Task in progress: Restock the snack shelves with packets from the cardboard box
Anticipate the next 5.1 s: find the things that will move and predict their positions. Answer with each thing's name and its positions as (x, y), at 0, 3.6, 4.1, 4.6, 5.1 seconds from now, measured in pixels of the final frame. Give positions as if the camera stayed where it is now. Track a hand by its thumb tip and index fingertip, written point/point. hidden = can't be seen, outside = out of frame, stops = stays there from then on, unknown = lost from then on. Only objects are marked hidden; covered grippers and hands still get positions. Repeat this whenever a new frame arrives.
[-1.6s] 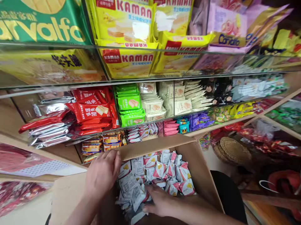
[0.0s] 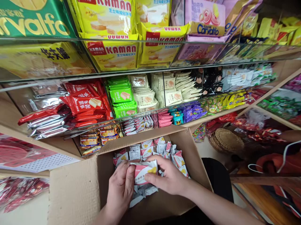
left hand: (131, 168)/(136, 168) (112, 144)/(111, 151) (112, 143)/(111, 149) (112, 143)/(111, 148) (110, 143)/(111, 145)

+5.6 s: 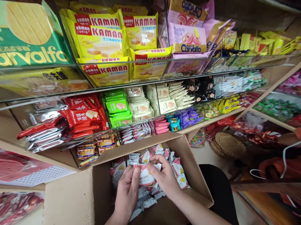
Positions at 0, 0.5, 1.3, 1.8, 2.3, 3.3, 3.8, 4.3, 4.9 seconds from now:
pink and white snack packet: (147, 174) (145, 177) (138, 136) (138, 138) (139, 136) hidden hidden hidden hidden
pink and white snack packet: hidden hidden hidden hidden hidden hidden (154, 172) (153, 178) (157, 174)
left hand: (140, 169)/(141, 181) (136, 174)/(141, 182) (117, 152)/(116, 158) (117, 152)/(117, 157) (116, 152)/(115, 158) (117, 152)/(114, 155) (119, 177)/(125, 170) (150, 185)/(147, 168) (145, 176)/(144, 171)
right hand: (148, 165)/(150, 162) (148, 169)/(149, 167) (143, 139)/(141, 135) (143, 140)/(140, 135) (142, 137)/(143, 134) (161, 185)/(156, 182) (158, 186)/(155, 181) (155, 181)/(155, 177) (161, 175)/(159, 171)

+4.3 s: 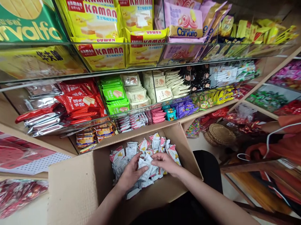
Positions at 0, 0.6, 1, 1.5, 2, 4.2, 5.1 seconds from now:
pink and white snack packet: (149, 161) (152, 157) (150, 162) (149, 159) (140, 124) hidden hidden
left hand: (147, 166)/(143, 152) (141, 158)/(141, 155) (146, 157)/(140, 146) (140, 158)/(142, 146) (126, 143)/(125, 140) (126, 144)/(125, 136) (127, 143)/(125, 137)
right hand: (151, 163)/(151, 160) (156, 157)/(155, 154) (154, 151)/(151, 158) (150, 160)/(148, 150) (144, 124)/(141, 122) unknown

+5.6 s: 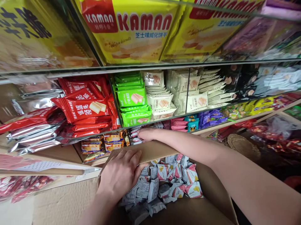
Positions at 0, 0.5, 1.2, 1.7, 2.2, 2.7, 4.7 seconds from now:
pink and white snack packet: hidden hidden (176, 177) (185, 205) (182, 205) (177, 196) hidden
left hand: (143, 165)/(141, 153) (143, 163)/(140, 151) (145, 162)/(140, 150) (182, 195)/(181, 192) (177, 197)/(174, 195) (169, 190)/(167, 183) (138, 159)/(149, 148)
right hand: (144, 143)/(142, 141) (162, 167)/(158, 166) (177, 190)/(175, 188) (190, 191)/(185, 194) (193, 199)/(185, 201) (188, 198)/(182, 192) (150, 126)/(151, 123)

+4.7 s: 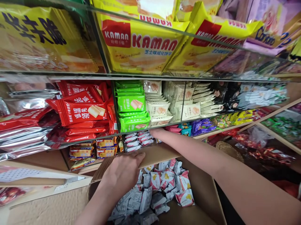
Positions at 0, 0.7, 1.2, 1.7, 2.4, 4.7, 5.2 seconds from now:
pink and white snack packet: hidden hidden (166, 164) (179, 185) (180, 197) hidden hidden
left hand: (133, 166)/(145, 155) (136, 166)/(145, 153) (141, 164)/(146, 153) (159, 178)/(158, 160) (174, 196)/(169, 184) (135, 153)/(132, 154) (137, 152)/(132, 153)

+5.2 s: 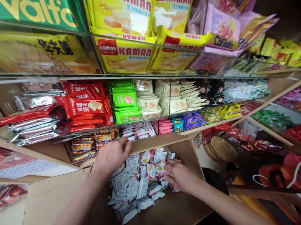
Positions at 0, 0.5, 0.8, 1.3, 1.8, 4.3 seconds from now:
pink and white snack packet: (174, 186) (174, 175) (164, 170) (154, 178) (163, 170) hidden
left hand: (131, 142)/(128, 144) (131, 142)/(127, 143) (152, 175)/(149, 161) (154, 179)/(157, 185) (154, 181)/(157, 177) (102, 153)/(104, 159)
right hand: (166, 173)/(165, 169) (178, 171)/(175, 174) (178, 171)/(180, 174) (170, 171)/(172, 183) (171, 185)/(163, 177) (129, 128)/(132, 128)

